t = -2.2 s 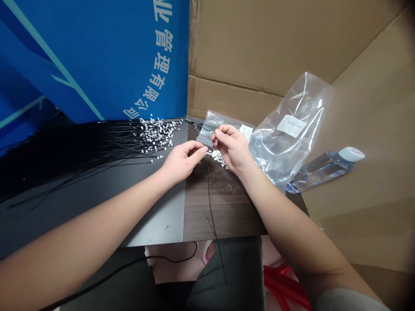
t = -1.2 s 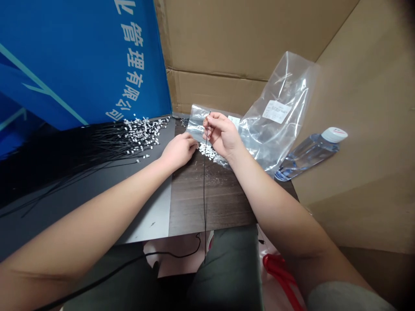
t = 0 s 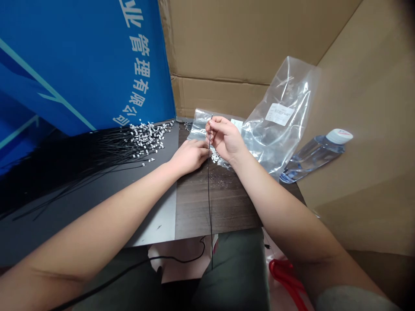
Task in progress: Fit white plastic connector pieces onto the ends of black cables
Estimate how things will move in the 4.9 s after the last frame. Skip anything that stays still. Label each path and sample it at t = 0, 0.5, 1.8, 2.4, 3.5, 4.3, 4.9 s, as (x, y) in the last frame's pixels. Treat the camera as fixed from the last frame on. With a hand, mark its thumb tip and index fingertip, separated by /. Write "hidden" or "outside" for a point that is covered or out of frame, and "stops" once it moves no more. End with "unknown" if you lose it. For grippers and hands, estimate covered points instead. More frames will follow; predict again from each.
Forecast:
thin black cable: (209, 192) (209, 192) (196, 201) (181, 204) (177, 204) (195, 209) (205, 210)
left hand: (211, 156)/(210, 158) (206, 151)/(209, 154) (179, 142)/(173, 138) (180, 142)/(173, 136) (183, 145)/(178, 139) (183, 150)/(183, 153) (180, 148)/(179, 152)
right hand: (207, 122)/(212, 124) (206, 122)/(212, 125) (179, 144)/(183, 147) (178, 145)/(179, 147) (179, 143)/(183, 149) (184, 149)/(187, 151) (182, 147)/(186, 150)

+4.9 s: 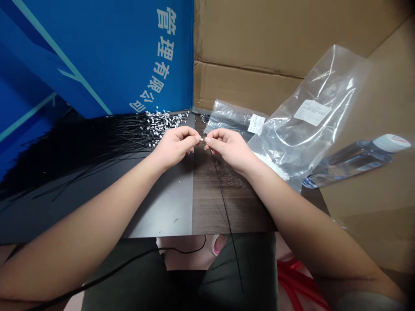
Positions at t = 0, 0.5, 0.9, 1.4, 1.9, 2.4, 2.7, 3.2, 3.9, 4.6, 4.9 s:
thin black cable: (225, 207) (225, 209) (238, 203) (240, 203) (237, 203) (234, 205) (233, 205) (232, 206) (228, 205) (234, 206) (235, 206)
right hand: (204, 138)/(208, 142) (204, 137)/(207, 141) (202, 137)/(204, 139) (201, 136)/(205, 140) (202, 141)/(203, 143) stops

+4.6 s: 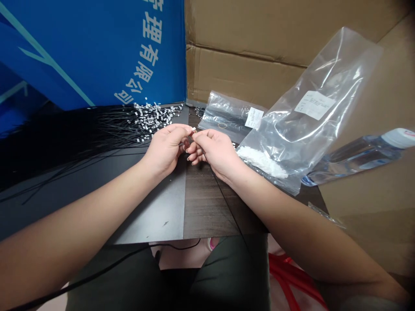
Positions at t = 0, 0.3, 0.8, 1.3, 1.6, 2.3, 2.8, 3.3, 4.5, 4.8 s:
thin black cable: (229, 207) (230, 208) (234, 208) (237, 209) (239, 208) (240, 209) (240, 209) (239, 208) (243, 206) (242, 206)
left hand: (193, 132)/(191, 132) (195, 133)/(192, 134) (193, 133)/(191, 132) (195, 132)/(191, 133) (196, 131)/(190, 133) (196, 127)/(191, 133) (194, 129)/(190, 135) (194, 132)/(189, 138) (196, 136)/(192, 139) (195, 137)/(192, 140)

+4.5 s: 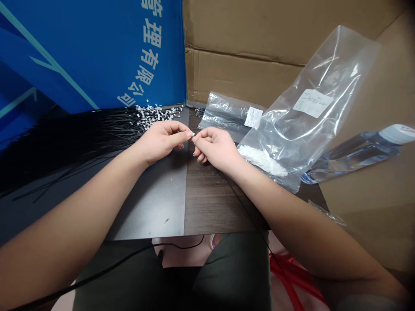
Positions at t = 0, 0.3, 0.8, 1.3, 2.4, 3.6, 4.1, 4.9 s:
thin black cable: (242, 204) (241, 204) (241, 204) (241, 205) (240, 206) (195, 205) (185, 205) (174, 203)
right hand: (192, 138)/(196, 143) (193, 142)/(196, 143) (193, 141)/(196, 142) (195, 141)/(197, 142) (193, 140)/(197, 141) (200, 131)/(196, 132) (197, 134)/(195, 134) (199, 141)/(201, 144)

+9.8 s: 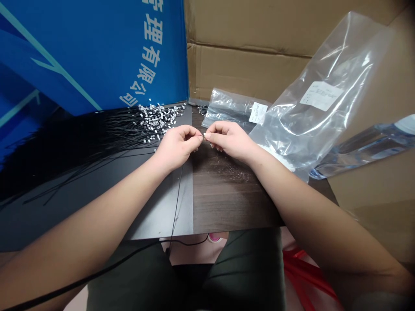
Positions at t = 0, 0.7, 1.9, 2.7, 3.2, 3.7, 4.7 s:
thin black cable: (176, 204) (175, 205) (174, 206) (175, 207) (176, 203) (177, 204) (157, 206)
small white plastic connector: (205, 135) (206, 137) (205, 138) (204, 139) (203, 133) (204, 135) (193, 137)
left hand: (204, 139)/(201, 142) (203, 142)/(201, 144) (201, 142)/(202, 144) (202, 142)/(202, 144) (203, 137)/(200, 140) (207, 140)/(204, 142) (200, 136)/(188, 141)
right hand: (204, 137)/(208, 141) (206, 140)/(208, 145) (207, 141)/(208, 144) (207, 141)/(208, 145) (204, 136)/(205, 139) (204, 135)/(207, 139) (218, 111)/(219, 118)

